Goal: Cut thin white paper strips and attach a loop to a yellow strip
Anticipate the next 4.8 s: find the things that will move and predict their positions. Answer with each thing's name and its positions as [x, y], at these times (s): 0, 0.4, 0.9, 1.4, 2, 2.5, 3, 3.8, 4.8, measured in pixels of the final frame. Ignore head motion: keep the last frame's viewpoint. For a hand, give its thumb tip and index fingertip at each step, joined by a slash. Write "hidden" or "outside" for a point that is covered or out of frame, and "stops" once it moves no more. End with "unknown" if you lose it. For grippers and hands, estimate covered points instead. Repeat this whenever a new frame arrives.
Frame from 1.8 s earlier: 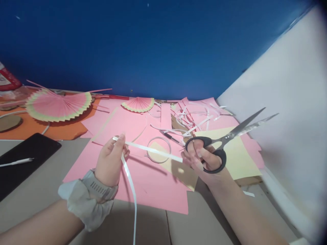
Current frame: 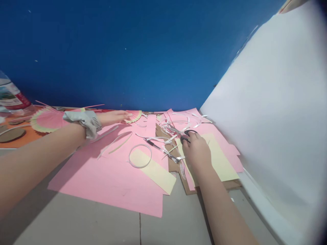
thin white tape ring: [140, 156] [140, 156] [140, 156] [140, 156] [124, 138] [124, 162] [126, 163] [130, 160] [111, 149]
pair of thin white paper strips: [117, 144] [122, 141] [111, 136] [110, 130] stops
thin yellow and white strip: hidden hidden hidden hidden hidden hidden hidden [186, 117] [133, 166]
left hand: [132, 115]/[132, 119] [120, 146]/[119, 132] [112, 136]/[112, 138] [131, 154]/[133, 148] [113, 140]/[114, 144] [113, 159]/[116, 157] [121, 164]/[122, 171] [127, 164]/[128, 175] [110, 149]/[111, 138]
right hand: [187, 140]/[187, 134] [187, 140]/[186, 135] [187, 140]/[186, 135] [183, 139]/[184, 132] [184, 138]/[188, 129] [190, 144]/[193, 137] [192, 138]/[191, 137] [182, 120]/[181, 121] [148, 141]/[141, 142]

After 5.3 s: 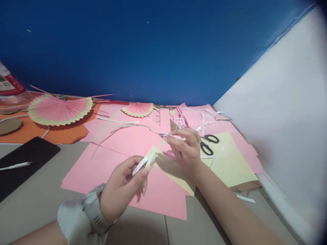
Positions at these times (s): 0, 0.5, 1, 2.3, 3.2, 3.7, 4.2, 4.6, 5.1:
thin white tape ring: [143, 163] [143, 162] [138, 165] [149, 176] [149, 173] [139, 166] [133, 179] [136, 181] [138, 180]
thin yellow and white strip: [154, 154] [152, 149] [163, 144] [105, 136] stops
left hand: [147, 164]/[149, 168] [151, 166]/[151, 170] [154, 166]/[151, 172] [159, 179]/[158, 194] [159, 175]/[159, 191] [149, 166]/[157, 169] [128, 167]/[142, 147] [130, 191]/[157, 153] outside/[159, 156]
right hand: [172, 140]/[164, 140] [157, 153]/[156, 159] [156, 148]/[160, 153] [214, 127]/[209, 121] [213, 109]/[220, 100] [178, 141]/[172, 145] [153, 183]/[151, 164] [155, 176]/[151, 174] [158, 174]/[155, 174]

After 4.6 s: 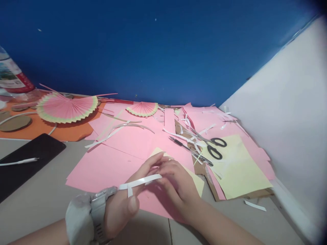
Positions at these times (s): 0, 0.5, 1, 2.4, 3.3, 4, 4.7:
thin white tape ring: [140, 182] [143, 181] [162, 158] [175, 144] stops
left hand: [135, 193]/[162, 154] outside/[165, 157] [166, 210]/[179, 184] [165, 196]/[169, 182] [174, 97]/[161, 114] [191, 91]/[191, 101] [197, 99]/[192, 109]
right hand: [159, 178]/[155, 175] [162, 176]/[159, 175] [182, 155]/[180, 156] [172, 153]/[166, 153] [173, 154]/[169, 162] [171, 154]/[173, 164] [169, 154]/[168, 163]

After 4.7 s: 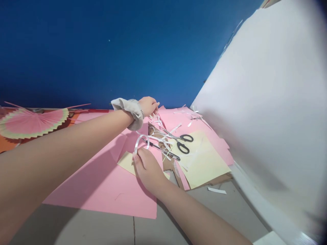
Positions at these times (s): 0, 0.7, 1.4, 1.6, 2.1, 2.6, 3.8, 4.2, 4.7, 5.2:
thin white tape ring: [142, 145] [141, 146] [143, 146] [142, 146] [141, 146] [148, 143] [122, 167] [110, 180] [112, 181] [119, 176]
wide yellow paper strip: [129, 163] [129, 163] [129, 163] [129, 163] [129, 163] [129, 163] [117, 196] [113, 192] [114, 198] [112, 193]
left hand: [160, 103]/[158, 112] [165, 103]/[161, 105] [137, 116]/[133, 121] [142, 105]/[136, 119] [156, 105]/[150, 112] [135, 132]/[132, 133] [102, 235]/[112, 204] [90, 205]/[95, 206] [92, 205]/[96, 210] [87, 207]/[91, 212]
right hand: [137, 155]/[136, 163] [136, 155]/[137, 164] [137, 154]/[138, 163] [137, 155]/[139, 164] [136, 156]/[137, 165] [145, 148]/[141, 156] [119, 180]/[121, 183] [111, 199]/[111, 200] [111, 193]/[117, 193] [113, 188]/[123, 189]

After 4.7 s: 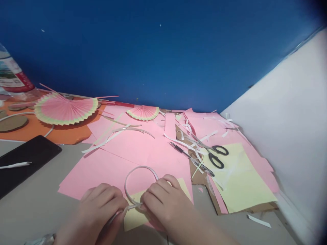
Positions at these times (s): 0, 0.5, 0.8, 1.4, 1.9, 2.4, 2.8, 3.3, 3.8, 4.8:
thin white tape ring: [142, 185] [151, 183] [159, 179] [168, 176] [167, 174] [175, 164] [175, 170] stops
wide yellow paper strip: [148, 208] [149, 203] [149, 204] [153, 200] [162, 193] [154, 196] [170, 195] [173, 191] [172, 192] [168, 196]
left hand: [124, 211]/[127, 216] [120, 213]/[124, 220] [120, 208]/[124, 216] [120, 208]/[123, 215] [126, 215]/[129, 223] [128, 235]/[142, 201] [133, 227]/[145, 208] outside/[146, 209] outside/[143, 208] outside/[140, 212]
right hand: [143, 201]/[149, 201] [149, 197]/[158, 200] [156, 191]/[163, 197] [165, 182]/[167, 188] [140, 210]/[141, 216] [160, 179]/[158, 184] [149, 196]/[148, 203] [145, 195]/[146, 202] [144, 197]/[146, 203] [143, 197]/[147, 204]

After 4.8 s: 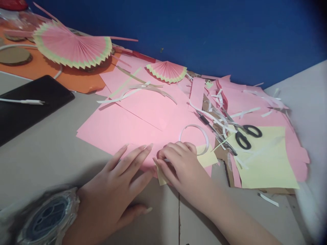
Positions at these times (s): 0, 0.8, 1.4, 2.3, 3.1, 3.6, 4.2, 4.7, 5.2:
wide yellow paper strip: [197, 161] [197, 160] [197, 160] [197, 160] [198, 157] [199, 157] [200, 157] [205, 154] [206, 155]
right hand: [159, 158]/[162, 164] [159, 159]/[161, 163] [158, 159]/[161, 163] [162, 159]/[163, 165] [161, 159]/[161, 164] [161, 158]/[160, 163] [161, 159]/[161, 164] [164, 160]/[163, 165] [167, 160]/[163, 165]

